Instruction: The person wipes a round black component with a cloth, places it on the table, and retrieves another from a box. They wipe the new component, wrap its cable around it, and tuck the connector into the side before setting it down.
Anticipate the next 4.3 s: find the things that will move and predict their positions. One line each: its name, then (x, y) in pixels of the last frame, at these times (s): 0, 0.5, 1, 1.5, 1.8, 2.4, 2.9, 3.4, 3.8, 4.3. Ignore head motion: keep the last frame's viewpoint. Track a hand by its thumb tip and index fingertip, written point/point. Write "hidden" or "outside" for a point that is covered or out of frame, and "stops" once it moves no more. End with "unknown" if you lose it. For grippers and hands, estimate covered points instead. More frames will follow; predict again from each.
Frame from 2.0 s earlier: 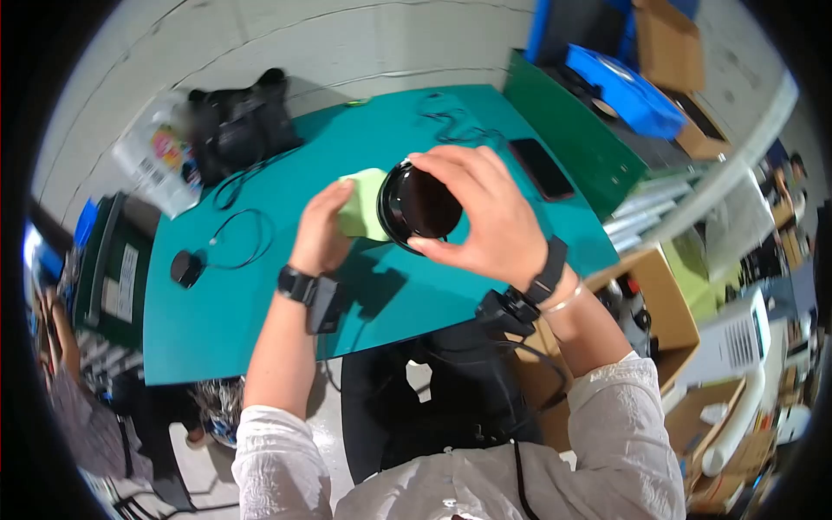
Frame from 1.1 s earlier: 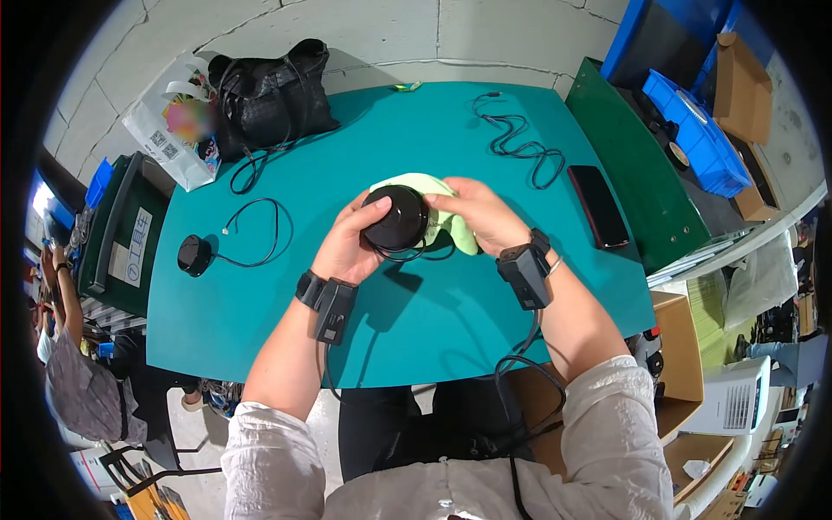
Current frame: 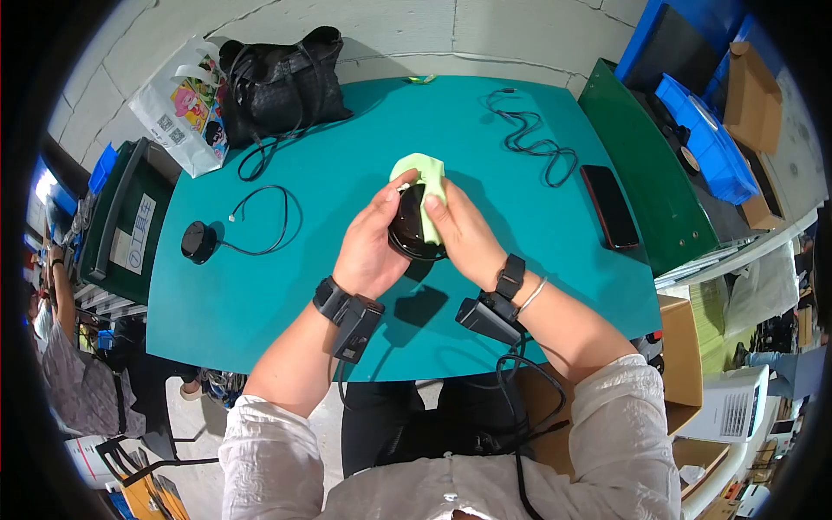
plain round black component: (411, 224) (404, 222) (397, 220) (393, 219) (391, 218) (387, 217) (402, 223) (406, 220) (410, 218) (384, 221)
light green cloth: (424, 186) (382, 201) (413, 197) (392, 183) (396, 206) (404, 172) (413, 188) (384, 189) (425, 188) (408, 181)
left hand: (387, 188)/(418, 176) (354, 184)/(391, 175) (381, 190)/(416, 185) (361, 187)/(399, 183) (390, 196)/(419, 192) (366, 184)/(404, 181) (383, 190)/(417, 185) (365, 188)/(398, 181) (381, 187)/(420, 183) (369, 180)/(406, 177)
right hand: (426, 199)/(426, 181) (387, 263)/(381, 217) (415, 217)/(419, 174) (400, 242)/(396, 202) (407, 235)/(397, 190) (415, 227)/(406, 199) (416, 215)/(413, 177) (393, 254)/(383, 210) (430, 199)/(426, 169) (407, 238)/(402, 208)

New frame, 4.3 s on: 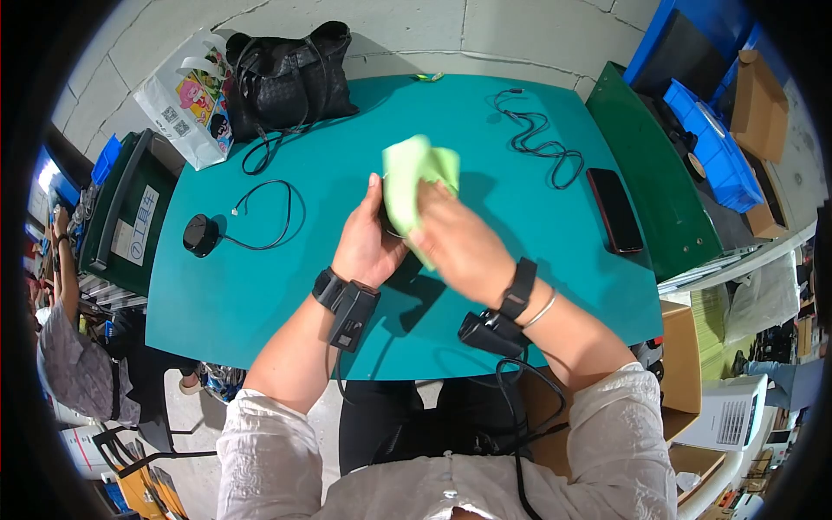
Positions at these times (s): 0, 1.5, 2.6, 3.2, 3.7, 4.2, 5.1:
plain round black component: (389, 218) (414, 225) (421, 220) (417, 215) (413, 211) (411, 210) (426, 208)
light green cloth: (413, 179) (428, 177) (442, 183) (399, 197) (475, 168) (468, 179) (482, 186)
left hand: (375, 177)/(412, 175) (392, 187)/(430, 190) (392, 188)/(432, 191) (370, 180)/(410, 177) (372, 172)/(442, 190) (369, 169)/(431, 177) (424, 201)/(432, 184)
right hand: (411, 237)/(407, 207) (429, 206)/(427, 178) (439, 193)/(439, 189) (401, 243)/(406, 217) (489, 158)/(492, 162) (471, 189)/(476, 163) (419, 246)/(424, 166)

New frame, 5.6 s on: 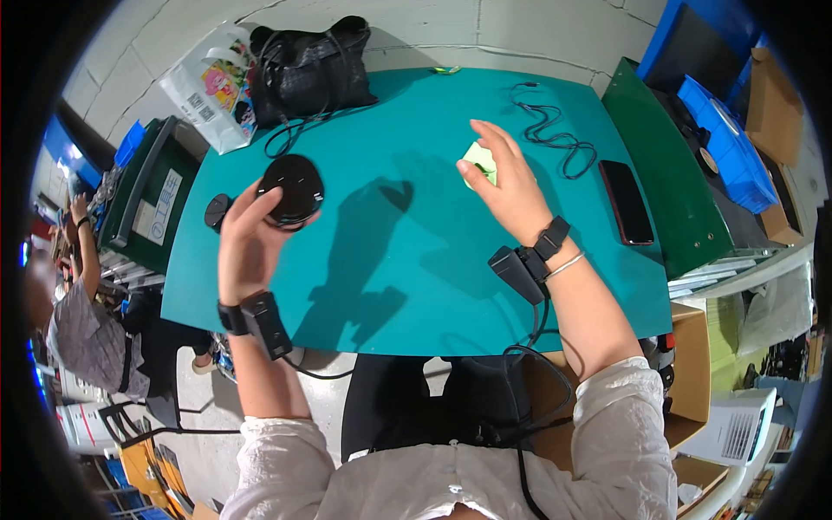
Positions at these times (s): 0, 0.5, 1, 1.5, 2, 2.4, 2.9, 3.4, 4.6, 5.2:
plain round black component: (291, 190) (224, 255) stops
round black component with blue label: hidden hidden hidden (616, 350) (616, 350) (616, 350) (616, 346) (673, 367) (447, 234) (413, 185)
left hand: (272, 189)/(290, 169) (202, 246)/(208, 243) (217, 206)/(203, 192) (485, 233)/(488, 228) (459, 214)/(463, 214) (432, 200)/(437, 195) (456, 211)/(453, 214) (450, 206)/(453, 205) (447, 247)/(456, 205) (412, 182)/(434, 181)
right hand: (460, 166)/(477, 127) (470, 157)/(480, 127) (574, 137)/(594, 102) (654, 379)/(666, 375) (613, 391)/(619, 389) (628, 357)/(633, 353) (619, 348)/(623, 345) (663, 365)/(684, 365) (442, 266)/(472, 187) (468, 182)/(462, 182)

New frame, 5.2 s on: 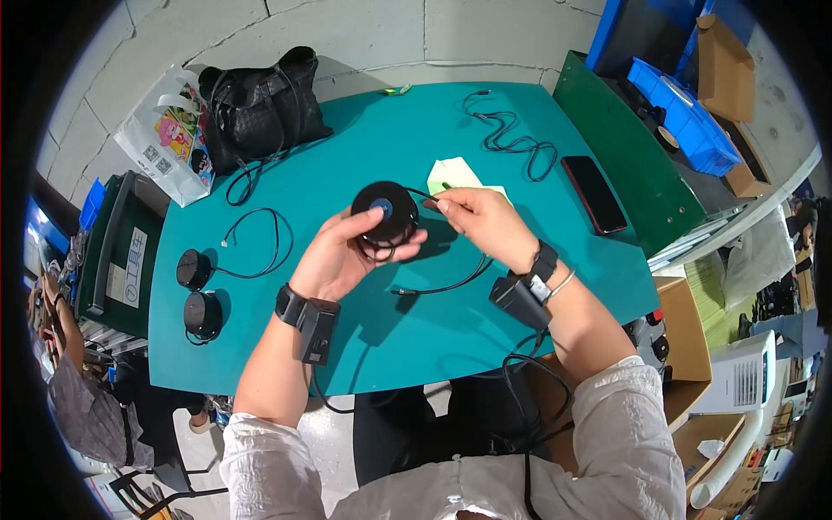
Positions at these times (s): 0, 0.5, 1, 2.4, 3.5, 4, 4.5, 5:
round black component with blue label: (385, 216) (353, 201) (364, 203) (436, 217) (410, 228) (404, 223) (395, 213) (371, 197)
left hand: (385, 214)/(405, 208) (345, 195)/(358, 187) (359, 198)/(376, 190) (379, 268)/(381, 256) (403, 238)/(401, 193) (396, 232)/(397, 199) (389, 217)/(382, 185) (358, 199)/(370, 182)
right hand: (440, 203)/(432, 204) (381, 286)/(375, 234) (416, 257)/(405, 247) (436, 255)/(427, 188) (435, 208)/(439, 163) (443, 205)/(435, 199) (442, 204)/(430, 195) (419, 237)/(404, 199)

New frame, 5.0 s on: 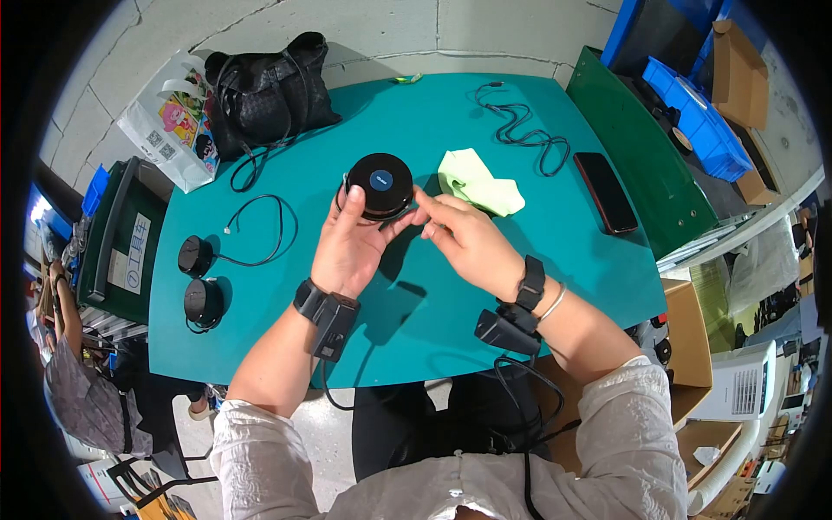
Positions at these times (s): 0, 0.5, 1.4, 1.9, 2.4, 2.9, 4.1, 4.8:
light green cloth: (478, 183) (478, 183) (384, 208) (409, 213) (472, 172) (393, 212) (392, 213) (441, 201)
round black component with blue label: (380, 186) (388, 199) (387, 208) (386, 213) (409, 214) hidden hidden (409, 218)
left hand: (365, 187)/(379, 170) (351, 182)/(373, 165) (360, 197)/(393, 188) (378, 200)/(403, 185) (372, 191)/(406, 181) (358, 199)/(389, 189) (358, 198)/(391, 188) (373, 195)/(403, 181)
right hand: (428, 229)/(413, 189) (440, 221)/(434, 213) (398, 268)/(370, 233) (404, 233)/(419, 174) (486, 158)/(467, 169) (398, 268)/(372, 222) (401, 271)/(370, 227) (445, 189)/(435, 201)

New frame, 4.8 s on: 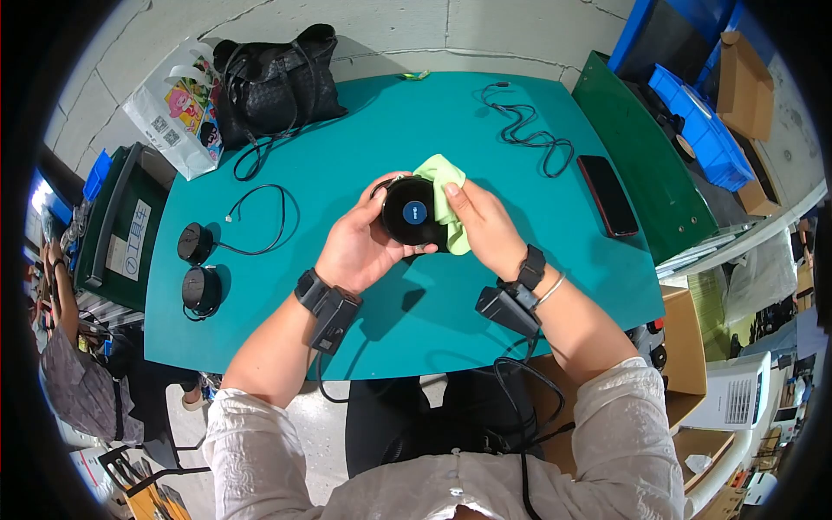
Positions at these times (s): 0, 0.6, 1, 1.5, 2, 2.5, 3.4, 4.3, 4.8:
light green cloth: (446, 196) (390, 210) (400, 205) (458, 188) (396, 209) (424, 207) (446, 179) (454, 193) (398, 208)
left hand: (378, 188)/(408, 175) (362, 191)/(397, 185) (377, 195)/(400, 182) (364, 181)/(396, 169) (364, 191)/(397, 184) (381, 190)/(410, 180) (359, 179)/(411, 182) stops
right hand: (450, 184)/(439, 196) (404, 265)/(378, 223) (410, 245)/(393, 193) (469, 169)/(451, 188) (406, 267)/(377, 222) (425, 217)/(417, 183) (454, 190)/(443, 179) (466, 168)/(456, 192) (406, 263)/(377, 226)

